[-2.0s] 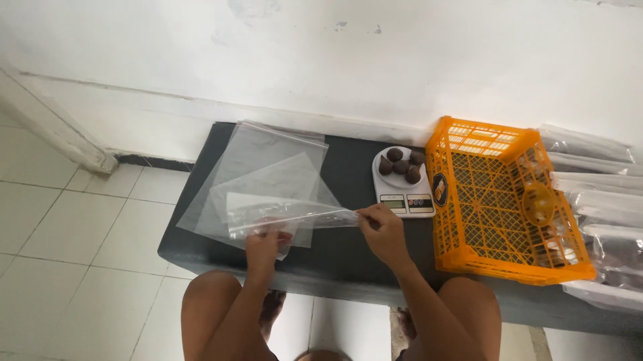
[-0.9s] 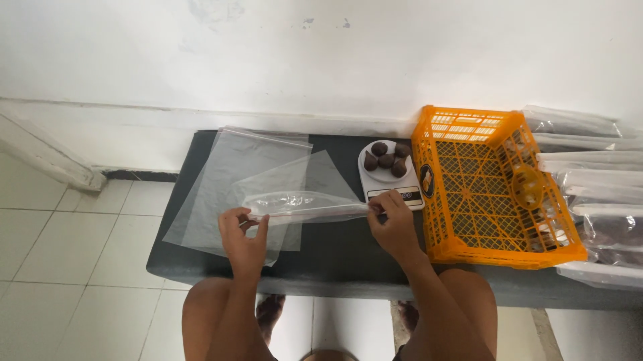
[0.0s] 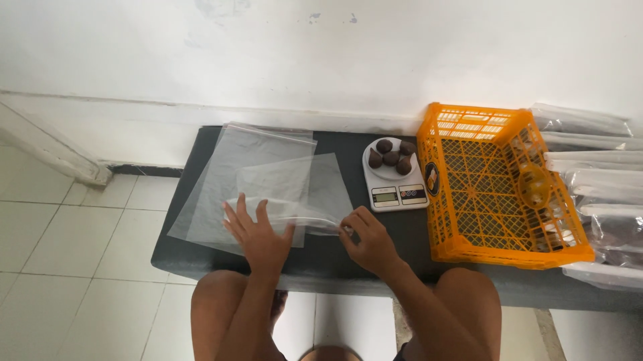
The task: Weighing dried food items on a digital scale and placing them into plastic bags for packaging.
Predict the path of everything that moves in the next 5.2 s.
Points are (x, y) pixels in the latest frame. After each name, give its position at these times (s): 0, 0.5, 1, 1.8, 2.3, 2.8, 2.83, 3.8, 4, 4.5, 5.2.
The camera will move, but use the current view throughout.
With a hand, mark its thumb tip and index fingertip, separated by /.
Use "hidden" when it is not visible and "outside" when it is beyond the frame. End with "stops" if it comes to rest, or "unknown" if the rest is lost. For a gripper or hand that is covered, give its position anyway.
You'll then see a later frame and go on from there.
clear plastic zip bag: (299, 206) (305, 201) (307, 198) (323, 197) (324, 207) (324, 202) (322, 202) (341, 204) (342, 206) (345, 196) (349, 200)
left hand: (296, 220)/(264, 202) (264, 211)/(241, 205) (254, 215)/(249, 211) (284, 213)/(287, 212) (271, 221)/(268, 212) (259, 212)/(258, 203) (258, 212)/(255, 202) (283, 211)/(282, 218) (275, 211)/(273, 205) (279, 209)/(275, 199) (282, 207)/(280, 200)
right hand: (339, 228)/(342, 229) (377, 197)/(382, 197) (377, 199)/(383, 192) (374, 196)/(374, 196) (382, 206)/(386, 198) (400, 193)/(399, 182) (397, 192)/(398, 184) (399, 191)/(394, 203) (408, 187)/(407, 195) (412, 198)/(410, 186) (415, 193)/(417, 187)

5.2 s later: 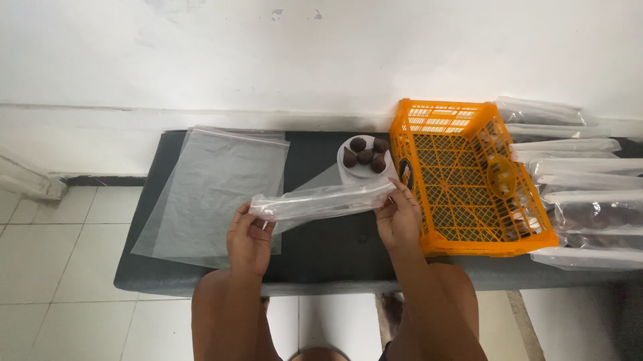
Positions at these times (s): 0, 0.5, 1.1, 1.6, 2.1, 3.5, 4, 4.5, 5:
clear plastic zip bag: (323, 201) (325, 217) (318, 205) (324, 208) (311, 210) (328, 210) (327, 203) (321, 195) (327, 209)
left hand: (254, 212)/(252, 205) (251, 220)/(248, 227) (252, 215)/(244, 208) (255, 216)/(256, 210) (247, 216)/(248, 216) (264, 218)/(261, 221) (257, 217)/(261, 216) (259, 213)/(248, 196) (261, 218)/(257, 220)
right hand: (389, 189)/(391, 183) (393, 179)/(388, 195) (385, 195)/(386, 184) (389, 190)/(391, 185) (369, 189)/(368, 206) (385, 188)/(387, 189) (402, 191)/(394, 189) (386, 194)/(387, 178) (384, 192)/(390, 190)

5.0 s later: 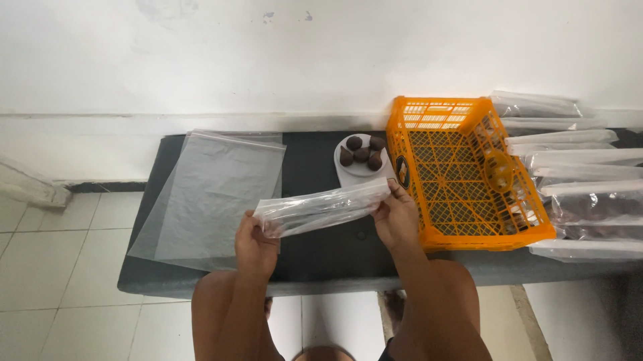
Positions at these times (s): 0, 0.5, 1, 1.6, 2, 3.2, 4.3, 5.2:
clear plastic zip bag: (323, 208) (317, 213) (317, 195) (322, 202) (315, 217) (318, 193) (315, 202) (310, 205)
left hand: (259, 218)/(255, 219) (248, 223)/(246, 226) (256, 212)/(248, 201) (254, 212)/(259, 209) (246, 224)/(250, 228) (247, 214)/(250, 204) (251, 216)/(245, 210) (253, 216)/(243, 206)
right hand: (380, 189)/(385, 186) (384, 192)/(379, 194) (382, 190)/(382, 178) (380, 192)/(385, 187) (376, 188)/(378, 199) (386, 189)/(387, 179) (382, 199)/(382, 185) (368, 200)/(373, 190)

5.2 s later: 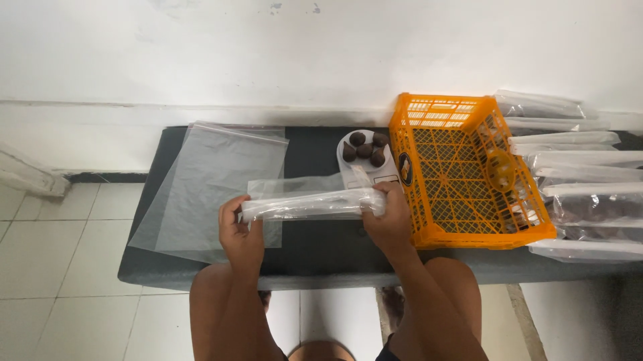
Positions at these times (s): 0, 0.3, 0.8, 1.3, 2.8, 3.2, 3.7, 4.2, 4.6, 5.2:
clear plastic zip bag: (313, 202) (324, 198) (303, 204) (320, 210) (317, 225) (319, 220) (321, 211) (324, 208) (317, 213) (323, 214)
dark brown dried fruit: (378, 158) (378, 158) (378, 158) (378, 158) (378, 158) (376, 153) (382, 160) (310, 218) (298, 222) (298, 222)
left hand: (255, 211)/(246, 201) (255, 208)/(251, 203) (249, 211)/(231, 197) (322, 228)/(320, 213) (296, 224)/(299, 210) (291, 211)/(301, 206) (293, 205)/(300, 198) (295, 204)/(302, 190) (293, 205)/(302, 191) (302, 205)/(302, 194)
right hand: (372, 197)/(377, 188) (386, 182)/(396, 183) (358, 209)/(359, 183) (370, 209)/(358, 193) (321, 234)/(312, 216) (364, 166)/(373, 143) (380, 167)/(380, 155) (313, 223)/(303, 209) (338, 196)/(331, 183) (361, 173)/(357, 145)

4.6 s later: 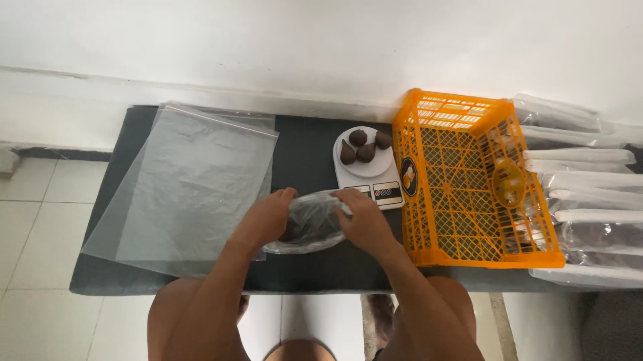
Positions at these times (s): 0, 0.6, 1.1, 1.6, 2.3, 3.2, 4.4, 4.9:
dark brown dried fruit: (366, 152) (366, 152) (366, 169) (317, 230) (304, 226) stops
pointed dark brown dried fruit: (348, 153) (348, 153) (348, 153) (348, 153) (348, 153) (348, 152) (318, 223) (321, 226)
right hand: (336, 209)/(328, 194) (361, 179)/(359, 149) (366, 178)/(365, 161) (325, 244)/(309, 227) (328, 210)/(324, 198) (345, 190)/(340, 156) (326, 230)/(320, 225) (352, 194)/(355, 180)

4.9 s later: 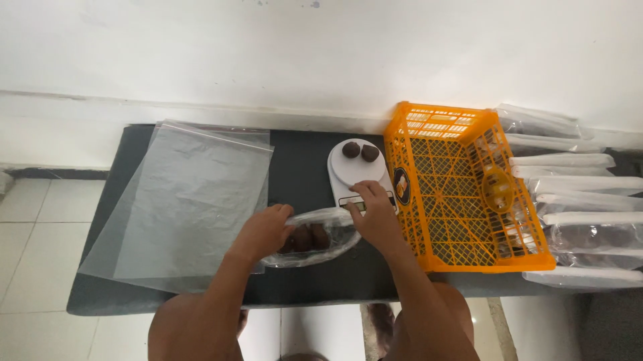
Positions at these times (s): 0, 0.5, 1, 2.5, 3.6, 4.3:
dark brown dried fruit: (286, 244) (286, 244) (286, 244) (286, 244) (277, 234) (281, 243)
dark brown dried fruit: (351, 149) (349, 149) (332, 198) (336, 235) (336, 230) (331, 239)
dark brown dried fruit: (370, 152) (370, 152) (370, 152) (357, 171) (288, 224) (288, 235)
left hand: (293, 227)/(290, 215) (289, 221)/(288, 206) (290, 223)/(289, 207) (287, 230)/(286, 215) (266, 213)/(257, 225) (269, 240)/(264, 227)
right hand: (348, 203)/(350, 190) (344, 163)/(341, 144) (333, 210)/(325, 193) (359, 181)/(358, 164) (356, 217)/(357, 205) (353, 223)/(339, 217)

